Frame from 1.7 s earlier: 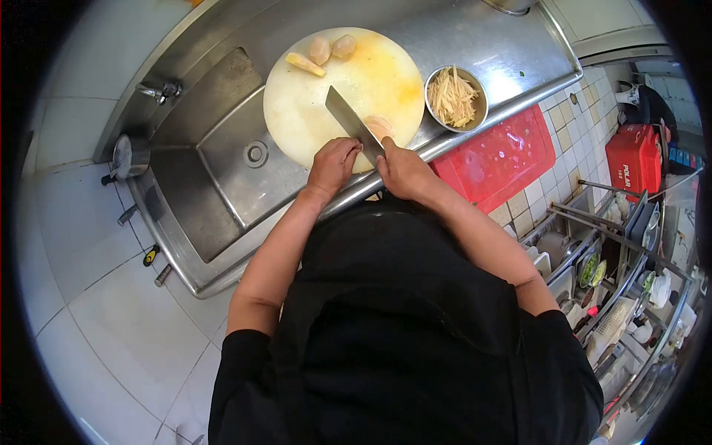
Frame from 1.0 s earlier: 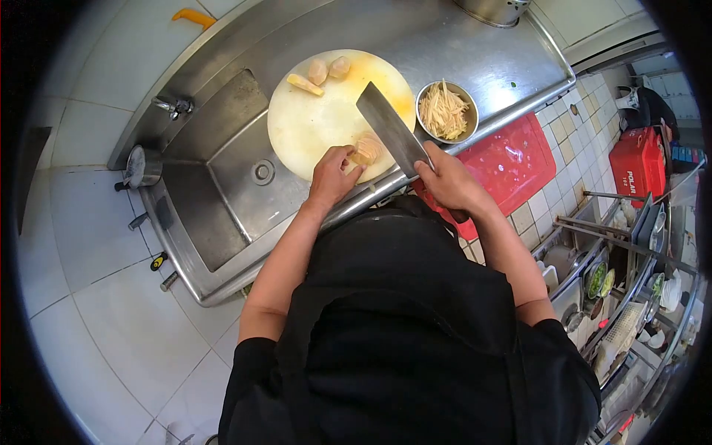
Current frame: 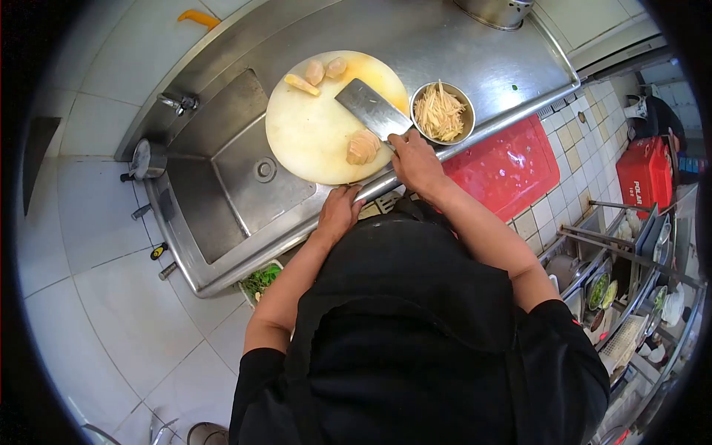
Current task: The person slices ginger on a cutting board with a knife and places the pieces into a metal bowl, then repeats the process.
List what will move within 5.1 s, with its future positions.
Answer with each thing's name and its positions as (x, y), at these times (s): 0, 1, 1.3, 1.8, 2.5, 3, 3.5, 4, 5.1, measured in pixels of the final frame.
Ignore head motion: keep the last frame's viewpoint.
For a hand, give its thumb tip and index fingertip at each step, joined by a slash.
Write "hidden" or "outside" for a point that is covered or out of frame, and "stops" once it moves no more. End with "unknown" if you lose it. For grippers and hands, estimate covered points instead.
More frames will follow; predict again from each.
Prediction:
left hand: (363, 201)/(359, 187) (351, 171)/(345, 157) (352, 165)/(344, 154) (346, 164)/(344, 159) (344, 166)/(345, 162) (345, 166)/(344, 161) (346, 166)/(346, 162) (347, 164)/(347, 161) (357, 165)/(352, 148)
right hand: (399, 157)/(395, 141) (370, 166)/(368, 161) (372, 157)/(371, 153) (364, 149)/(364, 144) (356, 150)/(357, 147) (357, 147)/(356, 148) (361, 150)/(363, 147) (358, 152)/(362, 150) (413, 166)/(418, 163)

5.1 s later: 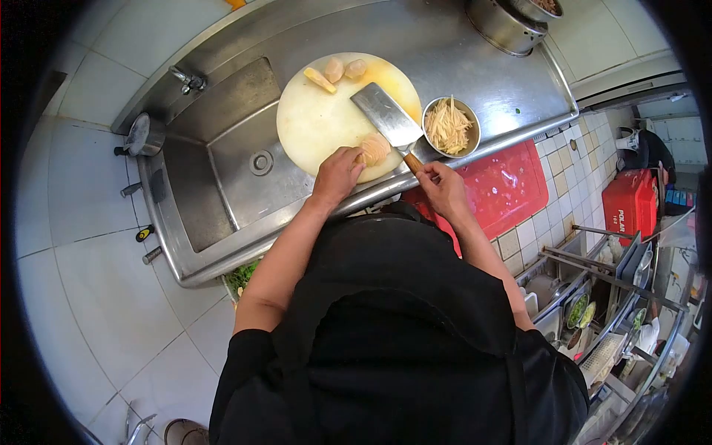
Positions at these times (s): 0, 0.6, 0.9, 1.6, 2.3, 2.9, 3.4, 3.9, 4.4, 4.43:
steel cleaver with wooden handle: (389, 119) (390, 119) (386, 121) (414, 154) (419, 163) (414, 164) (418, 172) (412, 160) (394, 140) (395, 144)
left hand: (365, 166)/(363, 150) (366, 164)/(361, 150) (381, 159)/(368, 130) (384, 166)/(374, 129) (375, 149)/(362, 109) (349, 164)/(351, 157) (353, 158)/(354, 151) (379, 164)/(375, 137) (374, 154)/(376, 147) (374, 154)/(376, 148)
right hand: (422, 174)/(425, 172) (421, 170)/(426, 159) (412, 167)/(411, 143) (441, 196)/(437, 182) (435, 198)/(438, 184) (430, 199)/(431, 191) (432, 207)/(433, 199) (430, 196)/(435, 186) (421, 173)/(423, 166) (424, 177)/(426, 169)

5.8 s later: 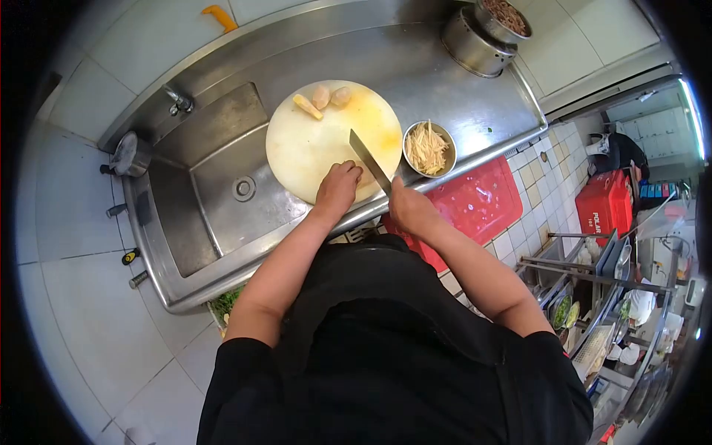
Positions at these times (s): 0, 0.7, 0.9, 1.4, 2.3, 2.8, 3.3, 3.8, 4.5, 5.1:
steel cleaver with wooden handle: (374, 166) (373, 166) (370, 159) (370, 166) (363, 154) (365, 157) (371, 171) (367, 167) (367, 171) (362, 162)
right hand: (397, 194)/(399, 188) (398, 196)/(400, 191) (393, 181)/(395, 176) (395, 197)/(396, 192) (389, 181)/(391, 176) (391, 184)/(394, 177) (395, 203)/(397, 193) (393, 198)/(395, 189) (393, 204)/(396, 197) (388, 189)/(392, 182)

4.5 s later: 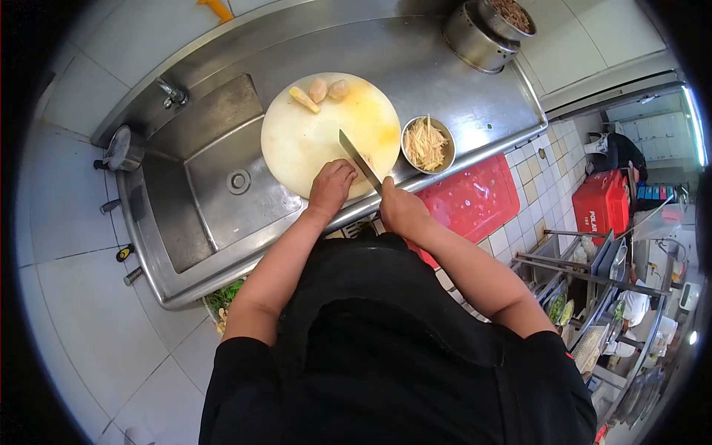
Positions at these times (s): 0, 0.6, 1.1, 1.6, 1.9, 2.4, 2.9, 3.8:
steel cleaver with wooden handle: (364, 166) (359, 157) (363, 165) (353, 150) (360, 162) (362, 165) (365, 173) (359, 166)
left hand: (356, 175)/(354, 171) (356, 174)/(354, 170) (356, 175)/(351, 171) (354, 175)/(352, 172) (352, 175)/(351, 172) (340, 184)/(342, 174) stops
right hand: (390, 200)/(393, 193) (385, 185)/(389, 178) (387, 197)/(390, 189) (380, 179)/(383, 172) (386, 193)/(389, 187) (390, 201)/(392, 192) (393, 209)/(395, 200) (386, 201)/(389, 194)

